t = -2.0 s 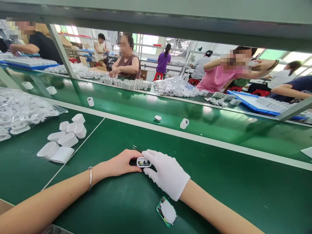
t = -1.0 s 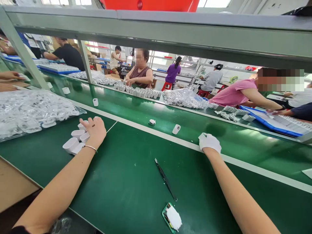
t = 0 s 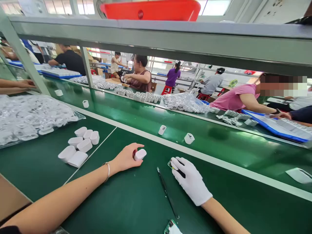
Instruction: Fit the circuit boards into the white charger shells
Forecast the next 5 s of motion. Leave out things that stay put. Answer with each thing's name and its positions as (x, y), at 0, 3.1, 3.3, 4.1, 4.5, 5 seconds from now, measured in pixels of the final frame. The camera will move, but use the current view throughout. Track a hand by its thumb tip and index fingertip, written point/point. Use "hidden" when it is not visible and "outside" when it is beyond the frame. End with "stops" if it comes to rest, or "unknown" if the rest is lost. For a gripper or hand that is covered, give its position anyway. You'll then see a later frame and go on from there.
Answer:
white charger shell: (140, 155) (154, 196) (155, 198) (158, 186) (160, 189) (160, 193)
circuit board with white pad: (172, 165) hidden hidden (165, 189) (164, 187) (163, 184)
black tweezers: (167, 192) (167, 192) (167, 192) (167, 181) (177, 206) (165, 193)
left hand: (142, 161)/(145, 147) (150, 199)/(163, 172) (151, 203)/(165, 174) (154, 196)/(162, 184) (153, 195)/(162, 186) (154, 195)/(162, 196)

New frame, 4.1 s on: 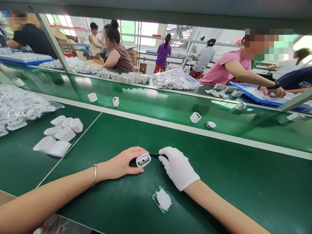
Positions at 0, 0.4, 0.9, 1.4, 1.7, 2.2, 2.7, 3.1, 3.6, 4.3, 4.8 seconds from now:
white charger shell: (143, 160) (141, 152) (139, 145) (138, 145) (146, 151) (146, 165) (150, 161) (151, 164) (152, 163) (149, 163) (153, 172)
circuit board with white pad: (144, 161) (146, 165) (147, 170) stops
black tweezers: (155, 155) (165, 174) (152, 165) (152, 167) (152, 167) (154, 168) (153, 167) (157, 169) (156, 168) (150, 168) (174, 160)
left hand: (142, 169)/(150, 158) (142, 169)/(150, 160) (142, 169)/(150, 168) (145, 169)/(152, 167) (146, 172)/(152, 171) (143, 171)/(151, 170) (145, 172)/(152, 169) (144, 172)/(152, 169) (142, 170)/(151, 169) (145, 172)/(151, 171) (142, 172)/(152, 167)
right hand: (163, 154)/(159, 154) (163, 168)/(167, 167) (171, 165)/(156, 162) (172, 180)/(157, 167) (171, 179)/(164, 176) (173, 178)/(166, 176) (165, 179)/(164, 176) (176, 181)/(171, 180) (174, 180)/(171, 184) (164, 176)/(160, 178) (186, 167)/(183, 172)

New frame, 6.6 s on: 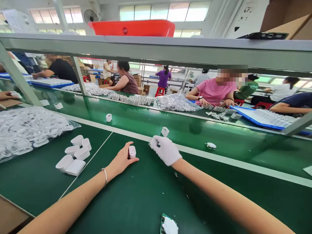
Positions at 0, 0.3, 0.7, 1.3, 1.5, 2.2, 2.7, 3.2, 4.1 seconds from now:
white charger shell: (132, 151) (141, 166) (145, 172) (143, 175) (145, 179) (146, 180) (146, 180) (157, 157) (145, 169)
circuit board with white pad: (154, 142) (193, 164) (162, 174) (150, 176) (150, 178) (147, 180) (147, 180) (146, 175) (145, 169)
black tweezers: (181, 185) (181, 185) (181, 185) (181, 185) (181, 185) (181, 185) (181, 185) (181, 185) (176, 166)
left hand: (137, 158)/(134, 144) (145, 178)/(145, 162) (147, 185)/(149, 168) (142, 179)/(150, 169) (143, 182)/(151, 171) (145, 186)/(151, 175) (143, 185)/(152, 174) (140, 169)/(143, 158) (144, 179)/(148, 168)
right hand: (153, 142)/(152, 143) (192, 164)/(190, 162) (167, 177)/(163, 170) (153, 183)/(149, 178) (150, 186)/(148, 173) (178, 183)/(189, 191) (166, 176)/(164, 169) (158, 159)/(161, 156) (172, 174)/(170, 173)

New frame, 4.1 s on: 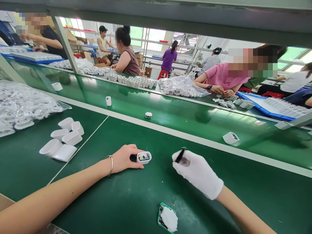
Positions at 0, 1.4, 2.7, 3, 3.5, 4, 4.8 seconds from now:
white charger shell: (144, 157) (134, 139) (129, 106) stops
white charger shell: (78, 128) (78, 128) hidden hidden (130, 137) (168, 167) (169, 169)
circuit board with white pad: (148, 115) (148, 115) (148, 115) (158, 128) (175, 153) (186, 148) (185, 171)
black tweezers: (180, 156) (160, 154) hidden hidden (179, 165) stops
left hand: (142, 167)/(147, 155) (131, 133)/(136, 136) (81, 126)/(86, 124) (85, 126)/(89, 122) (135, 143)/(132, 135) (167, 169)/(172, 152) (167, 173)/(174, 154)
right hand: (174, 163)/(172, 162) (163, 154)/(162, 153) (111, 107)/(113, 95) (101, 104)/(103, 102) (180, 155)/(171, 146) (186, 154)/(187, 144) (188, 177)/(191, 167)

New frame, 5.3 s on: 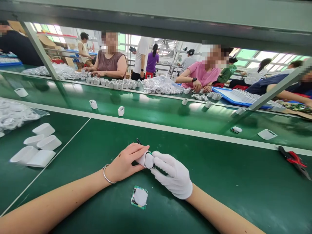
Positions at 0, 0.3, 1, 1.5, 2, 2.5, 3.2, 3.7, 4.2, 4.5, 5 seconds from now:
white charger shell: (144, 159) (144, 160) (152, 167) (150, 166) (147, 174) (146, 170) (145, 171) (152, 180) (157, 186) (158, 195) (158, 203)
circuit board with white pad: (149, 161) (148, 160) (152, 168) hidden hidden hidden hidden hidden hidden hidden hidden
left hand: (144, 161)/(152, 146) (147, 165)/(153, 150) (151, 178)/(158, 154) (152, 172)/(153, 152) (154, 174)/(154, 151) (147, 174)/(153, 153) (143, 176)/(154, 160) (144, 186)/(149, 179) (143, 196)/(155, 194) (148, 199)/(153, 187) (147, 206)/(154, 207)
right hand: (153, 164)/(149, 158) (153, 165)/(151, 149) (151, 159)/(145, 157) (152, 158)/(144, 153) (146, 163)/(142, 166) (148, 175)/(150, 150) (152, 172)/(151, 155) unknown

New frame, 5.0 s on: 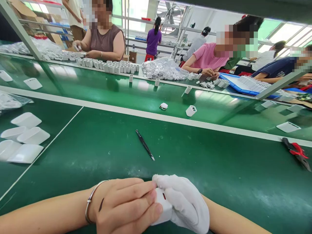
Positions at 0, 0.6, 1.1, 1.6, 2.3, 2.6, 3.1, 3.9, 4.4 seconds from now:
white charger shell: (161, 205) (163, 216) (156, 166) (158, 167) (186, 110) (175, 92) stops
white charger shell: (26, 120) (26, 120) (26, 120) (26, 120) (26, 120) (34, 117) (67, 116) (144, 152) (146, 158)
circuit board with white pad: (164, 106) (164, 106) (164, 106) (164, 106) (164, 106) (164, 106) (166, 118) (170, 135) hidden
left hand: (151, 218)/(159, 217) (150, 222)/(157, 232) (151, 167)/(150, 154) (155, 173)/(153, 154) (77, 121)/(62, 116) (42, 118)/(29, 115) (71, 119)/(68, 108) (145, 161)/(150, 141) (146, 168)/(156, 145)
right hand: (158, 208)/(154, 200) (169, 208)/(158, 209) (155, 166)/(155, 152) (155, 166)/(159, 150) (182, 111)/(186, 110) (142, 102)/(141, 92) (126, 104)/(125, 104) (168, 138)/(168, 128) (164, 171)/(168, 163)

